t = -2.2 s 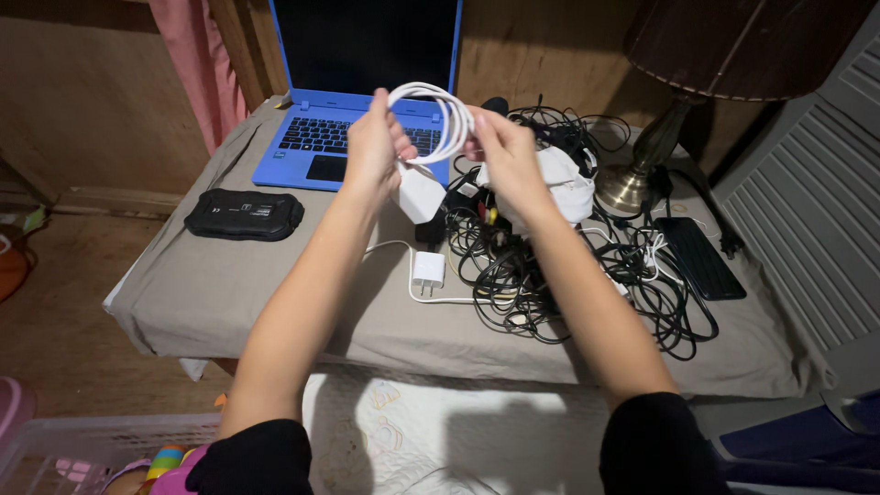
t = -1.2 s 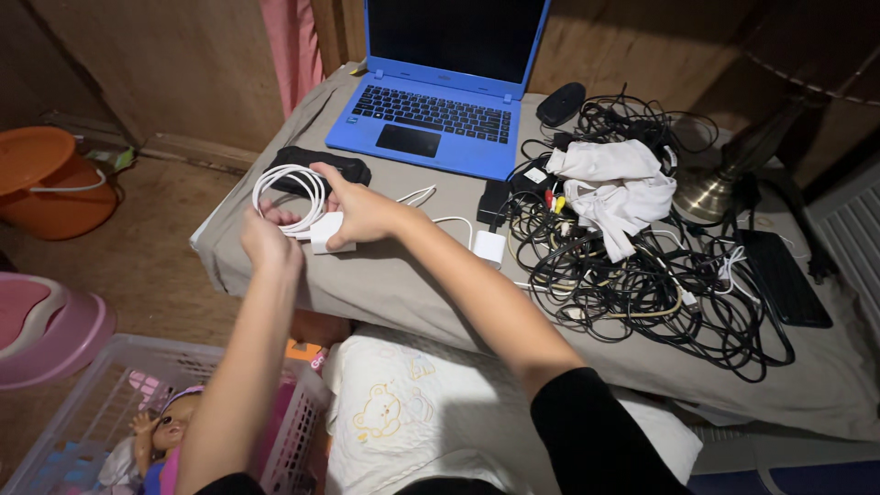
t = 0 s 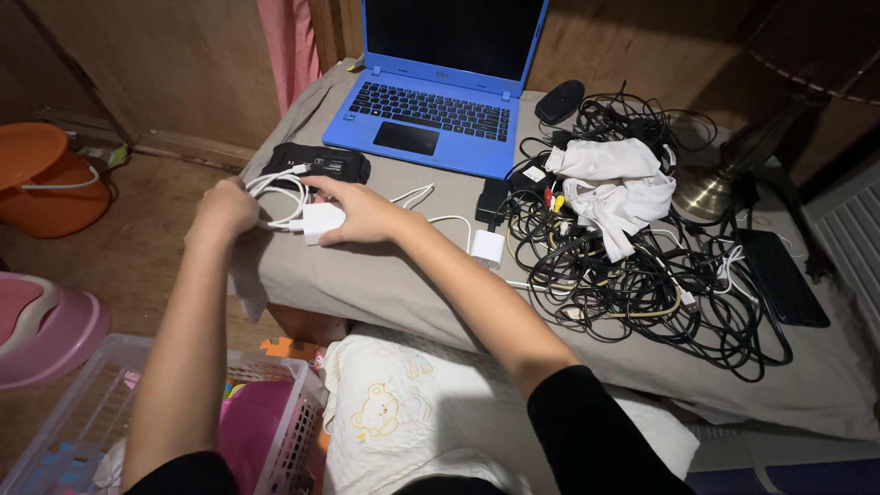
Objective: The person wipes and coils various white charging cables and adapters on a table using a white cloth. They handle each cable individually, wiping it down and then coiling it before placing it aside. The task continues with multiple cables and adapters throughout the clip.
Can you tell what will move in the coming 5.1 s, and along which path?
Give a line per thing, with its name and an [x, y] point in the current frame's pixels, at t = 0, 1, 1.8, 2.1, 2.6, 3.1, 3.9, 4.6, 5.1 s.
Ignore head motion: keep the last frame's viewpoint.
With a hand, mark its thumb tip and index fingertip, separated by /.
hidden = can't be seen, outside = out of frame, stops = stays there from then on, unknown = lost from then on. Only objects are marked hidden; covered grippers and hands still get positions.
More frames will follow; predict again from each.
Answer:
white charger with coiled white cable: [298, 214] [291, 210] [307, 209] [305, 206] [291, 193] [294, 204] [306, 215] [304, 211] [306, 208]
left hand: [247, 204]/[246, 194] [246, 172]/[246, 179] [266, 189]/[255, 187] [261, 197]/[240, 192] [278, 216]/[234, 179] [287, 182]/[279, 191] [271, 181]/[251, 186] [271, 180]/[260, 173] [282, 192]/[274, 185]
right hand: [324, 245]/[301, 179] [320, 248]/[297, 203] [334, 246]/[314, 185] [334, 250]/[315, 185] [319, 239]/[294, 219] [311, 216]/[310, 210] [326, 205]/[334, 188] [324, 226]/[317, 188] [322, 216]/[334, 174]

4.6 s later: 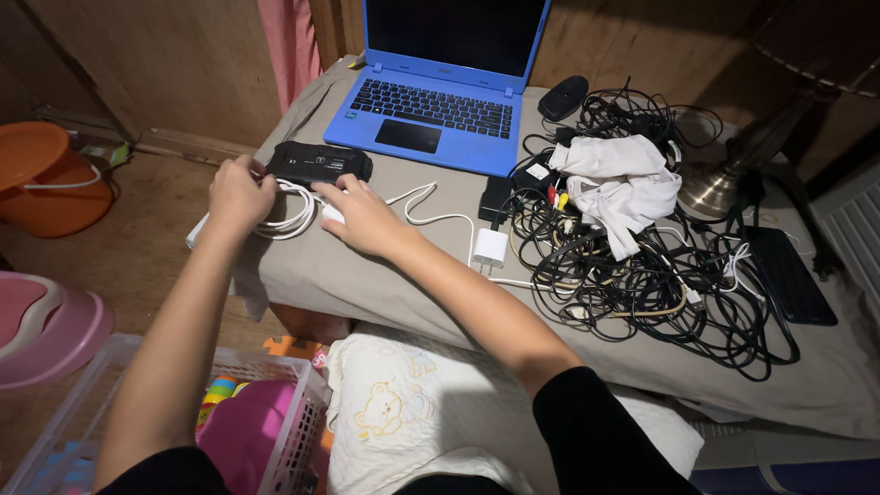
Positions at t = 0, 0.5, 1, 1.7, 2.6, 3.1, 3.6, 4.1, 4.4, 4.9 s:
white charger with coiled white cable: [304, 210] [306, 207] [299, 214] [329, 214] stops
white charger with black cable: [491, 245] [491, 245] [491, 245] [491, 245] [515, 182] [576, 138] [547, 38] [542, 107] [455, 52] [539, 119]
white cloth: [619, 186] [619, 186] [619, 186] [619, 186] [624, 195] [686, 207] [731, 204] [731, 204] [731, 204] [693, 210]
left hand: [270, 179]/[259, 171] [282, 191]/[274, 184] [268, 183]/[267, 176] [361, 151]/[363, 137] [525, 167]/[521, 165] [593, 112]/[592, 121] outside/[553, 7] [548, 68]/[547, 88] [443, 17]/[452, 32] [543, 85]/[551, 104]
right hand: [324, 225]/[317, 187] [322, 215]/[334, 173] [309, 251]/[320, 194] [437, 162]/[428, 125] [645, 186]/[663, 163] [684, 163]/[691, 143] [616, 164]/[612, 176] [721, 27]/[707, 24] [736, 93]/[736, 91] [657, 175]/[703, 134]

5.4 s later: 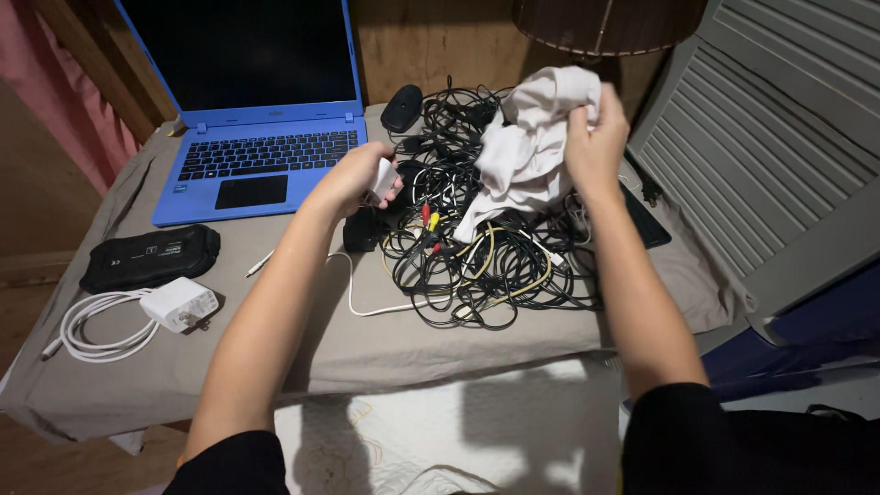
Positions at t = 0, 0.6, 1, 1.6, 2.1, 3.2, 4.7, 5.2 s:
white charger with black cable: [384, 177] [387, 173] [389, 170] [386, 169] [271, 183] hidden [201, 113] [370, 146]
white cloth: [531, 142] [424, 187] [423, 179] [443, 196] [552, 195] [413, 170] [591, 158] [508, 126]
left hand: [389, 153]/[395, 167] [422, 154]/[425, 173] [406, 139]/[407, 163] [402, 153]/[395, 177] [295, 163]/[294, 185] [411, 157]/[405, 172] [195, 105]/[203, 132] [387, 149]/[384, 161]
right hand: [576, 107]/[575, 96] [423, 113]/[398, 125] [421, 141]/[409, 132] [424, 159]/[422, 147] [541, 166]/[537, 152] [414, 114]/[407, 87] [612, 117]/[617, 101] [544, 81]/[547, 65]

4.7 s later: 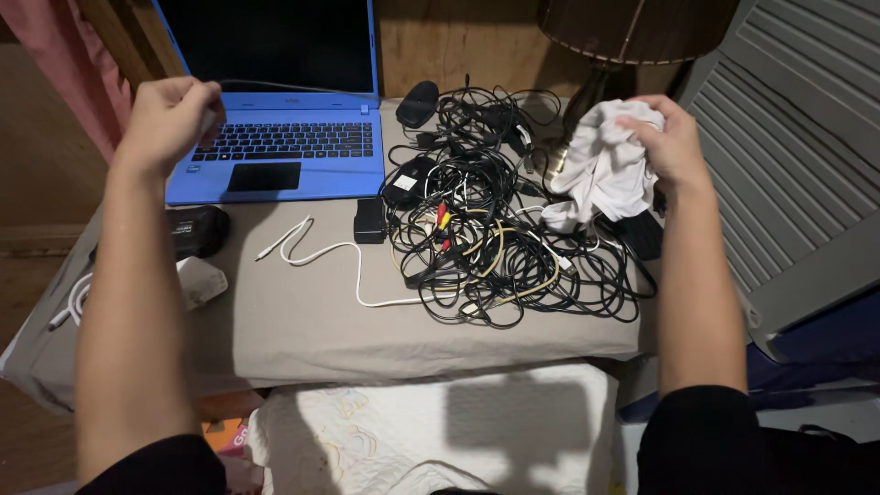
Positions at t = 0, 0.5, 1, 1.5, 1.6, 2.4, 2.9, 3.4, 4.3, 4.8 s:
white charger with black cable: [220, 94] [385, 138] [417, 139] [307, 82] [297, 88] [343, 114] [436, 173] [439, 154] [409, 201] [416, 180]
white cloth: [605, 162] [533, 129] [470, 193] [560, 195] [577, 194] [568, 181] stops
left hand: [214, 85]/[220, 113] [402, 142]/[398, 153] [430, 129]/[420, 153] [307, 76]/[310, 103] [290, 81]/[296, 107] [341, 96]/[342, 124] [445, 130]/[451, 152] [442, 97]/[469, 84] [419, 89]/[407, 151] [426, 94]/[419, 140]
right hand: [625, 125]/[631, 110] [562, 85]/[566, 68] [450, 137]/[449, 127] [541, 157]/[545, 143] [561, 159]/[566, 144] [580, 127]/[580, 92] [468, 144]/[463, 108] [409, 130]/[395, 131] [436, 119]/[425, 137] [451, 102]/[452, 123]

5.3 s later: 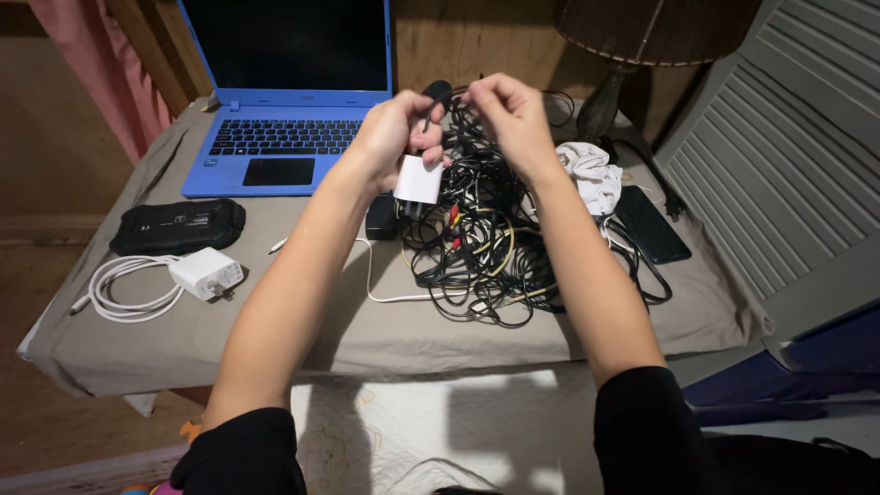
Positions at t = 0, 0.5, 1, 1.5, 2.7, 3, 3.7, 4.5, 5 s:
white charger with black cable: [421, 170] [400, 96] [412, 203] [415, 198] [419, 180] [422, 177] [424, 164] [432, 163] [425, 156]
left hand: [425, 96]/[429, 119] [345, 46]/[360, 56] [438, 136]/[432, 157] [430, 124]/[416, 147] [423, 111]/[419, 134] [423, 106]/[423, 131] [425, 99]/[431, 127] [412, 90]/[418, 121] [427, 101]/[425, 118]
right hand: [474, 88]/[466, 103] [422, 195]/[409, 181] [472, 129]/[451, 122] [461, 132]/[447, 134] [464, 125]/[449, 132] [444, 139]/[447, 124] [474, 106]/[479, 101] [463, 119]/[444, 124] [443, 136]/[441, 124]

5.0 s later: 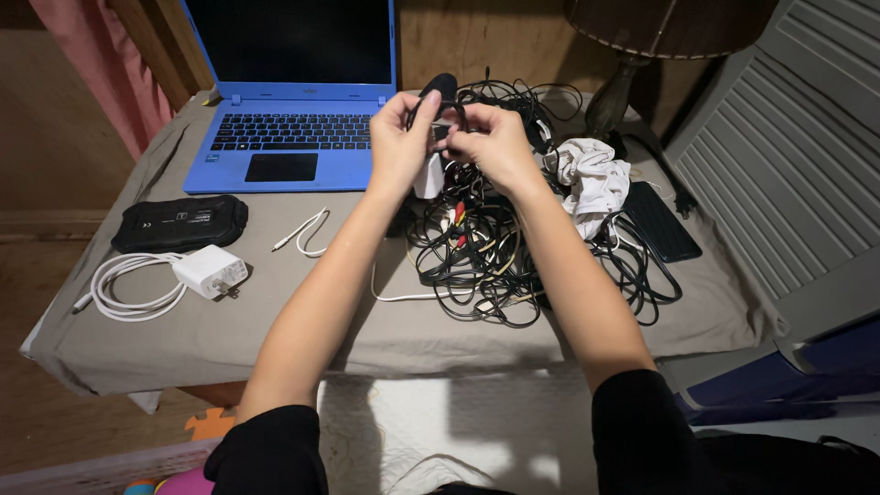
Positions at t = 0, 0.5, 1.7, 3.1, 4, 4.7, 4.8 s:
white charger with black cable: [432, 155] [420, 153] [356, 158] [358, 169] [327, 153] [146, 258] [125, 259]
left hand: [434, 98]/[432, 116] [407, 84]/[402, 120] [297, 106]/[317, 118] [329, 97]/[331, 128] [283, 107]/[289, 134] [80, 219]/[93, 223] [66, 235]/[80, 238]
right hand: [450, 135]/[449, 122] [446, 135]/[445, 109] [354, 134]/[353, 116] [377, 145]/[385, 132] [333, 129]/[343, 121] [142, 250]/[159, 218] [121, 282]/[139, 230]

